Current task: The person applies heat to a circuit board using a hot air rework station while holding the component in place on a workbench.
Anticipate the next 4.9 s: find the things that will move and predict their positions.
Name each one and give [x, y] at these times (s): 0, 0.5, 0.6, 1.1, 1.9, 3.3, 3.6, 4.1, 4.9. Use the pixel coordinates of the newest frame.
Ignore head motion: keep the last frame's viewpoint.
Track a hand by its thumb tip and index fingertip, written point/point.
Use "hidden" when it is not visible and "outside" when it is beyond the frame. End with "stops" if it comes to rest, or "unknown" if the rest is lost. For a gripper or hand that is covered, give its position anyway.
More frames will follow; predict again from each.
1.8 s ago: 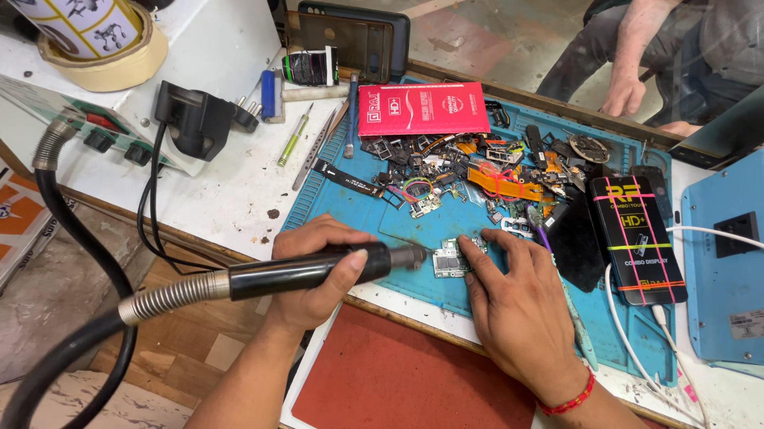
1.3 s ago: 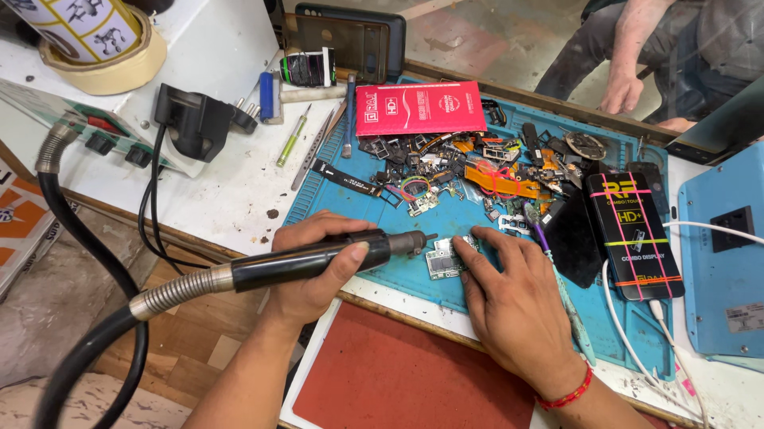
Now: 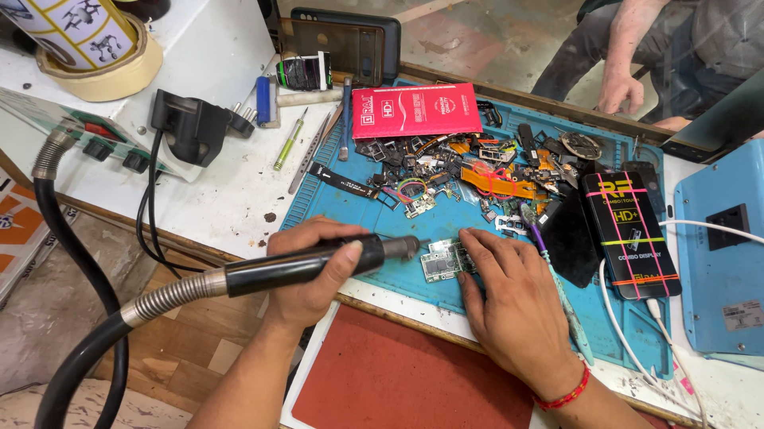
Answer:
left hand: [360, 254]/[361, 237] [360, 259]/[364, 245] [355, 254]/[358, 240] [355, 252]/[358, 237] [351, 254]/[356, 240] [346, 259]/[355, 244] [351, 276]/[362, 259] [347, 260]/[353, 246] [360, 265]/[366, 251]

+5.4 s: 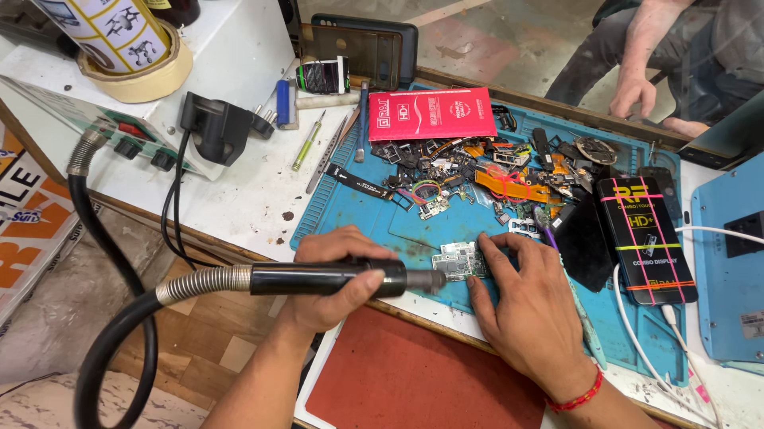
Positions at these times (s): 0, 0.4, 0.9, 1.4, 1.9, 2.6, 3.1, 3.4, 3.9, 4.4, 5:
left hand: [379, 272]/[383, 253] [374, 258]/[377, 241] [374, 259]/[376, 242] [377, 259]/[375, 243] [372, 263]/[376, 246] [367, 253]/[365, 233] [375, 263]/[376, 247] [371, 267]/[374, 246] [381, 276]/[382, 254] [375, 267]/[375, 248] [375, 268]/[377, 252]

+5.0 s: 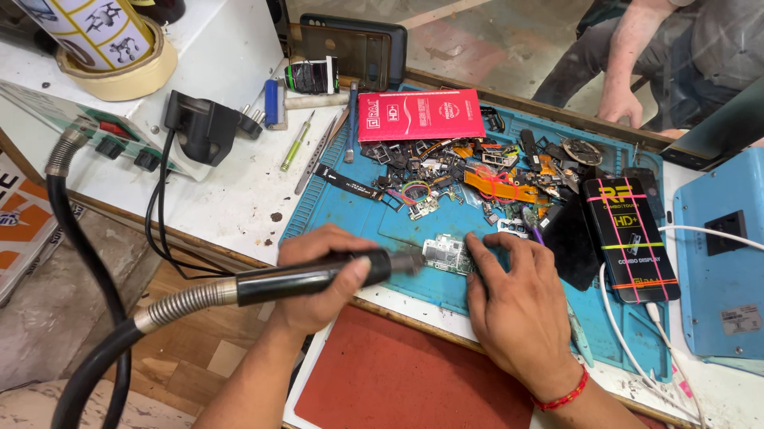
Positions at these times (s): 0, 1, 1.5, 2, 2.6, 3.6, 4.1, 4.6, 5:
black hot air gun handpiece: [313, 278] [314, 278] [308, 273] [312, 274] [316, 277] [325, 287] [318, 284] [307, 276] [318, 288]
left hand: [366, 269]/[368, 253] [366, 267]/[368, 253] [362, 263]/[365, 250] [367, 270]/[369, 252] [371, 268]/[370, 249] [380, 283]/[382, 259] [371, 273]/[372, 251] [361, 271]/[366, 253] [367, 278]/[370, 261]

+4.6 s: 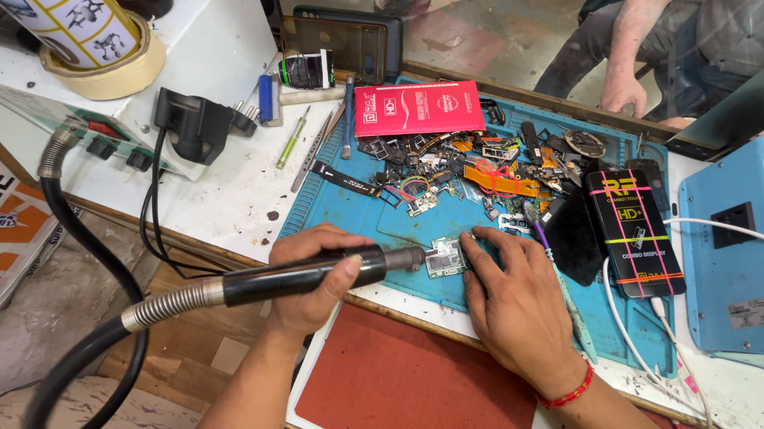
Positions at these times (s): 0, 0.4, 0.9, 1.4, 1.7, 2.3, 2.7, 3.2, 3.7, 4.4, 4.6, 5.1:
black hot air gun handpiece: [304, 275] [316, 288] [307, 287] [306, 290] [305, 280] [311, 276] [306, 273] [304, 273] [307, 273] [292, 278] [294, 280] [304, 274]
left hand: [359, 269]/[364, 250] [365, 277]/[369, 258] [362, 286]/[370, 262] [357, 280]/[360, 256] [354, 269]/[358, 247] [361, 267]/[362, 246] [358, 265]/[359, 245] [358, 263]/[362, 244] [362, 263]/[364, 244] [353, 268]/[357, 250] [353, 266]/[356, 248] [358, 262]/[362, 244]

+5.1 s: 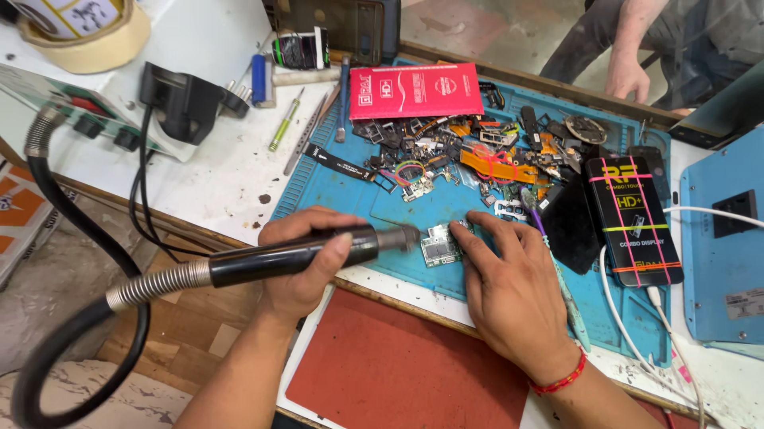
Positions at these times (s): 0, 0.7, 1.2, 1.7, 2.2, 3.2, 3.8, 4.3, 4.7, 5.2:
black hot air gun handpiece: [295, 256] [299, 269] [292, 260] [297, 267] [298, 266] [299, 261] [307, 271] [299, 265] [296, 265] [291, 262]
left hand: [349, 245]/[353, 228] [350, 256]/[358, 240] [339, 246]/[349, 227] [351, 257]/[356, 236] [352, 252]/[355, 233] [358, 257]/[363, 234] [361, 257]/[362, 235] [353, 253]/[358, 233] stops

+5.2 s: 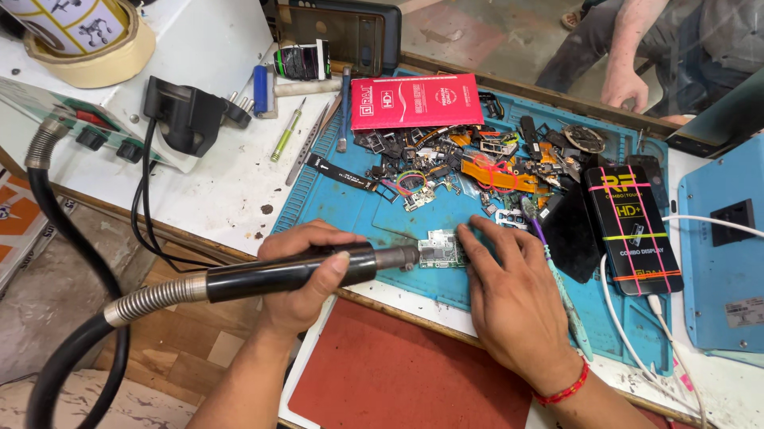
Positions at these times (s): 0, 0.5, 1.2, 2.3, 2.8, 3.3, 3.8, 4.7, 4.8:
black hot air gun handpiece: [292, 272] [287, 268] [293, 275] [298, 278] [297, 278] [312, 284] [309, 285] [303, 279] [298, 271]
left hand: [352, 262]/[356, 245] [340, 251]/[347, 238] [350, 263]/[354, 247] [346, 264]/[353, 253] [346, 265]/[355, 250] [367, 275]/[369, 250] [362, 277]/[365, 251] [356, 271]/[360, 249] [354, 266]/[358, 245]
right hand: [472, 271]/[462, 227] [469, 272]/[463, 227] [482, 276]/[463, 230] [459, 281]/[447, 235] [461, 273]/[460, 234] [462, 274]/[459, 235] [462, 274]/[459, 235] [457, 274]/[468, 227] [457, 273]/[468, 228]

